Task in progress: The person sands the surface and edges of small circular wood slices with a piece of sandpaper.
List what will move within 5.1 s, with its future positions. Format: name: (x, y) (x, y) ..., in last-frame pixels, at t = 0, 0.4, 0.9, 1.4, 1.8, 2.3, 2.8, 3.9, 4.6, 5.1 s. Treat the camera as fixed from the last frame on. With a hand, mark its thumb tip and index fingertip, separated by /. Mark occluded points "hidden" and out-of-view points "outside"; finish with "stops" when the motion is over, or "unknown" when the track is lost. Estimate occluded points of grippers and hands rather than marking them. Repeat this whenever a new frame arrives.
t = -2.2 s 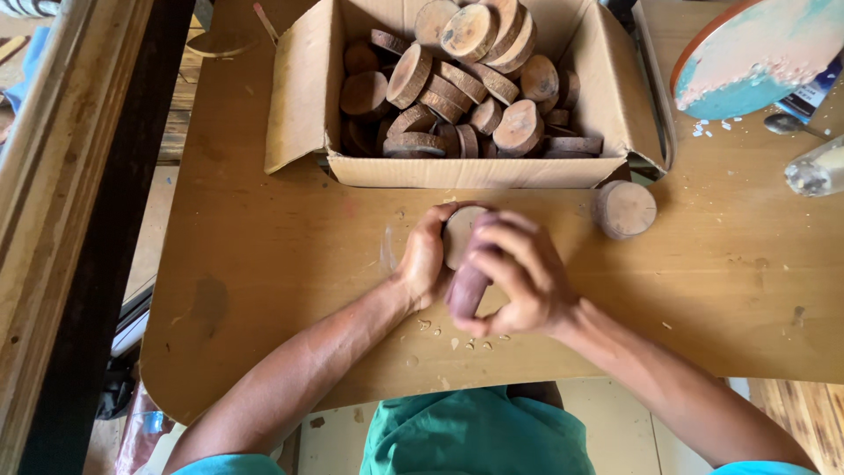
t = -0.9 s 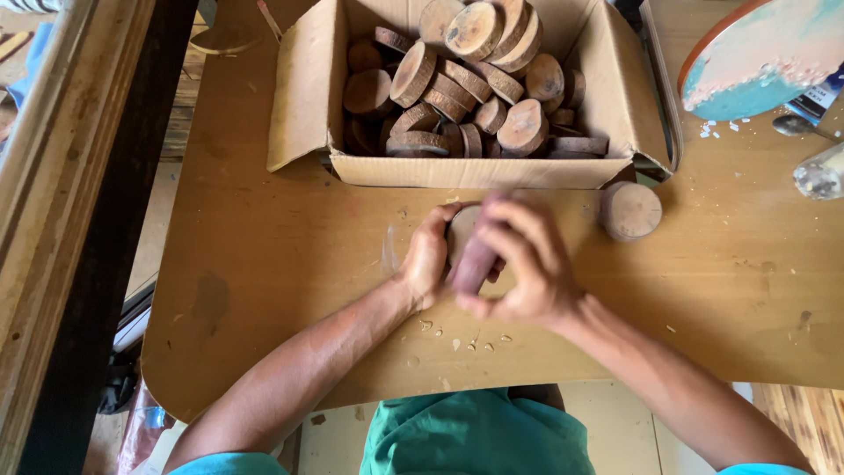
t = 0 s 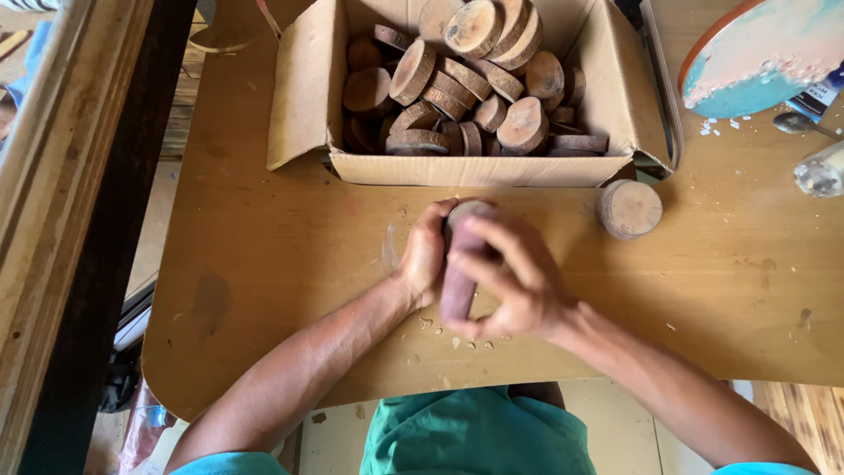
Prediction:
round wood slice: (472, 232) (470, 234) (470, 233) (471, 232) (468, 233) (449, 214) (478, 242) (475, 244) stops
maroon sandpaper block: (464, 269) (465, 271) (464, 267) (473, 248) (462, 257) (556, 190) (509, 204) (501, 222) (467, 260) (463, 267)
left hand: (462, 189)/(489, 197) (461, 193)/(486, 201) (459, 200)/(478, 213) (462, 196)/(487, 206) (457, 202)/(476, 206) (429, 182)/(465, 170) (462, 208)/(489, 204) stops
right hand: (444, 323)/(450, 257) (444, 310)/(449, 258) (441, 318)/(451, 252) (449, 296)/(463, 232) (444, 314)/(452, 247) (518, 248)/(566, 165) (480, 249)/(509, 180) (474, 266)/(498, 197) (448, 307)/(455, 250) (446, 316)/(459, 259)

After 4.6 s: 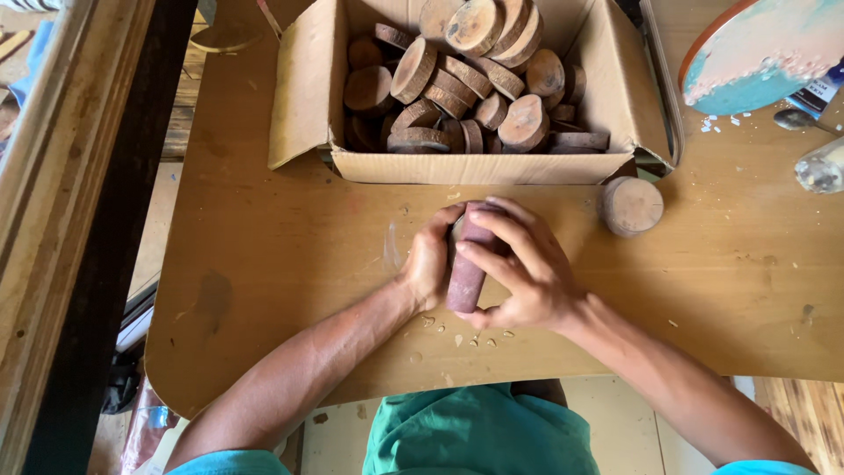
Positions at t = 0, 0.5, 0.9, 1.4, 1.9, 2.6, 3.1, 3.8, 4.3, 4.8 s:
maroon sandpaper block: (471, 257) (467, 265) (472, 259) (506, 232) (483, 248) (472, 264) (473, 261) (514, 211) (507, 218) (497, 236)
right hand: (453, 304)/(459, 247) (450, 313)/(463, 256) (455, 306)/(469, 253) (479, 291)/(524, 216) (458, 299)/(483, 216) (453, 325)/(469, 246) (456, 318)/(477, 243) (487, 257)/(526, 194) (484, 268)/(518, 202) (481, 289)/(504, 221)

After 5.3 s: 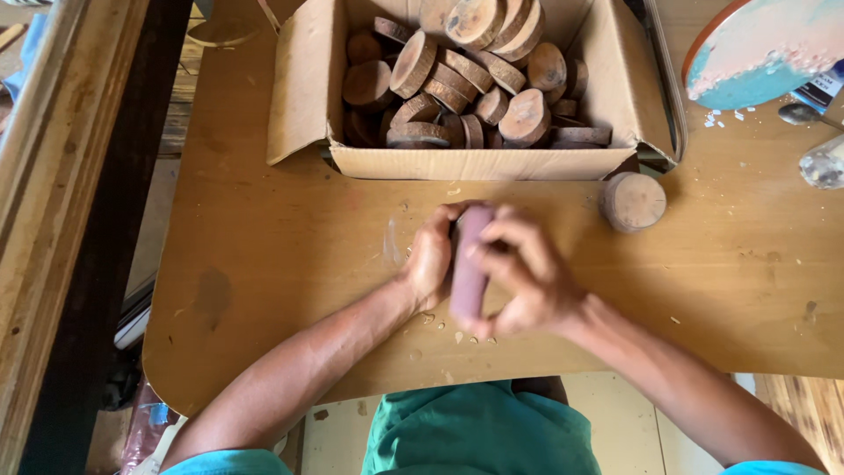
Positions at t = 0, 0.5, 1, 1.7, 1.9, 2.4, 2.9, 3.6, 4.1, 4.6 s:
maroon sandpaper block: (471, 263) (468, 277) (479, 277) (503, 240) (471, 276) (471, 264) (479, 252) (494, 231) (480, 246) (468, 263)
right hand: (460, 327)/(469, 254) (457, 329)/(463, 266) (467, 329)/(472, 268) (479, 287)/(501, 227) (457, 324)/(462, 266) (454, 315)/(471, 253) (458, 305)/(501, 251) (467, 291)/(512, 233) (462, 311)/(497, 247) (453, 325)/(480, 267)

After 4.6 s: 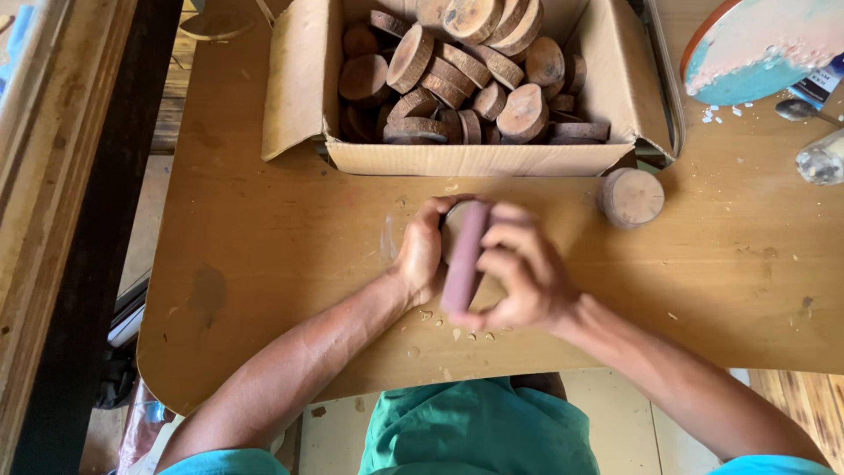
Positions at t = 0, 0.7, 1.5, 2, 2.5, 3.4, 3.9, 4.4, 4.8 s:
maroon sandpaper block: (466, 257) (497, 210) (458, 257) (466, 243) (471, 222) (462, 235) (477, 194) (494, 190) (501, 199)
right hand: (451, 320)/(477, 261) (478, 260)/(513, 211) (448, 313)/(465, 258) (455, 304)/(473, 247) (454, 283)/(479, 223) (453, 293)/(474, 231) (461, 254)/(493, 193) (472, 249)/(512, 191) (478, 264)/(510, 211)

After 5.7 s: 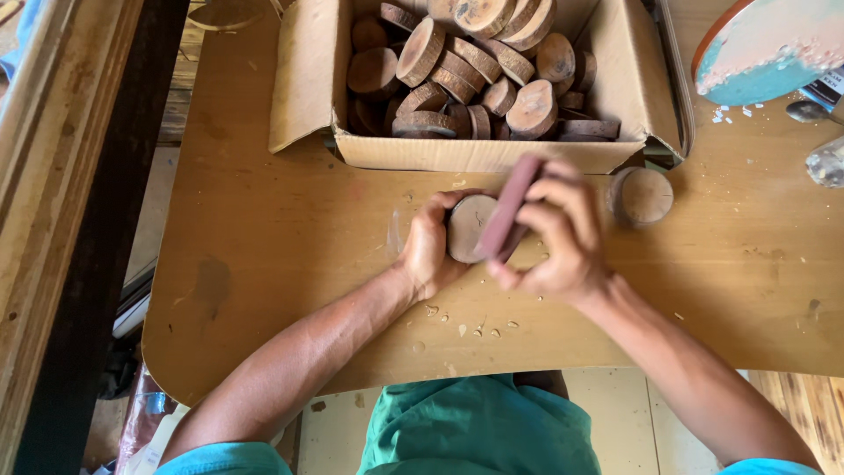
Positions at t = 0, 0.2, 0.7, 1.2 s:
maroon sandpaper block: (509, 207) (490, 223) (478, 210) (460, 239)
right hand: (491, 261)/(522, 214) (472, 282)/(498, 230) (461, 259)/(498, 204) (445, 296)/(469, 240)

